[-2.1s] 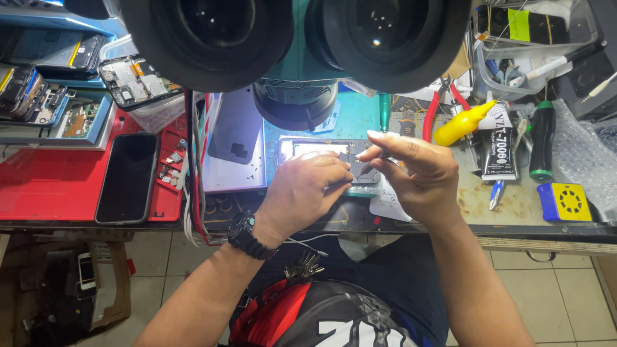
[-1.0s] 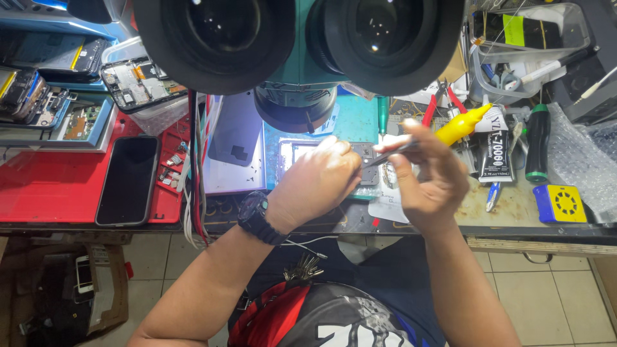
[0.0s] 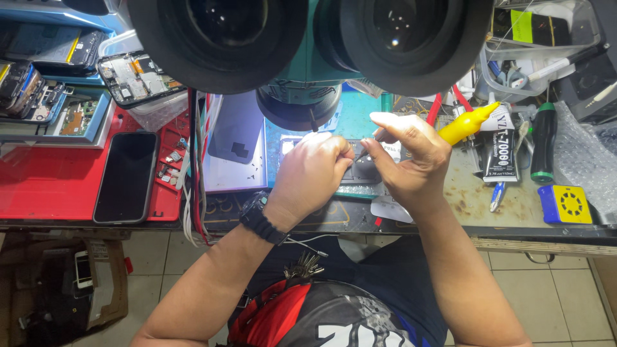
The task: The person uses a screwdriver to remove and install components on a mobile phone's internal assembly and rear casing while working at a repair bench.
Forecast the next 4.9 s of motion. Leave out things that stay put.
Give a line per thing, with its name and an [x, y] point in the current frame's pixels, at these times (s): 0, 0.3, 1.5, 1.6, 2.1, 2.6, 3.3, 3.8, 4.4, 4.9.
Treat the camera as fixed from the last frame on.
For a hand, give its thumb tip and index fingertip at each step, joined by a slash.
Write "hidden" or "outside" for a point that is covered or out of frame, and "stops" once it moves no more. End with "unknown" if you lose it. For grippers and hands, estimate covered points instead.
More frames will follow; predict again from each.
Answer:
slim gray precision screwdriver: [373, 147] [369, 143] [370, 142] [370, 144] [367, 146] [375, 138] [392, 133] [380, 137] stops
left hand: [351, 161]/[346, 157] [350, 161]/[349, 157] [355, 179]/[351, 177] [356, 181]/[351, 178] [352, 154]/[349, 154] [358, 154]/[349, 155] [355, 150]/[348, 146] [248, 166]/[243, 166] [254, 176]/[251, 171] [306, 180]/[306, 168]
right hand: [368, 139]/[375, 115] [367, 142]/[371, 112] [371, 138]/[376, 113] [374, 137]/[379, 110] [378, 139]/[378, 112] [371, 145]/[383, 104] [387, 139]/[402, 103] [371, 138]/[385, 108] [378, 135]/[394, 101] [371, 136]/[388, 106]

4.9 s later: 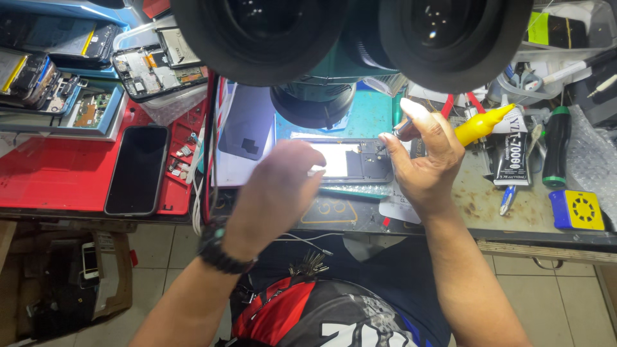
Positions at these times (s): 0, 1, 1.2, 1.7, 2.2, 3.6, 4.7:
opened phone with exposed internals: [341, 161] [344, 160] [344, 159] [341, 162] [362, 162] [339, 166] [342, 164]
slim gray precision screwdriver: [396, 133] [401, 132] [408, 135] [407, 158] [423, 163] [443, 156] [410, 137]
left hand: [318, 176]/[318, 164] [384, 147]/[376, 143] [383, 151]/[378, 145] [376, 153]/[373, 144] [257, 164]/[249, 167] [335, 192]/[332, 154] [378, 195]/[379, 159]
right hand: [384, 134]/[404, 104] [407, 127]/[412, 98] [425, 132]/[436, 105] [387, 175]/[398, 120] [390, 189]/[406, 119] [419, 157]/[424, 113] [399, 148]/[425, 112]

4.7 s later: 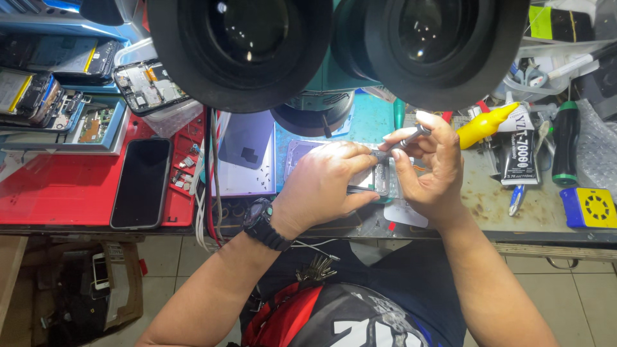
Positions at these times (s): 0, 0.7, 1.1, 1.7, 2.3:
left hand: [376, 200]/[375, 163] [380, 192]/[380, 155] [378, 154]/[375, 138] [386, 166]/[382, 160] [378, 164]/[377, 156]
right hand: [396, 152]/[418, 116] [406, 147]/[407, 124] [408, 145]/[413, 125] [413, 144]/[408, 127] [421, 149]/[429, 139]

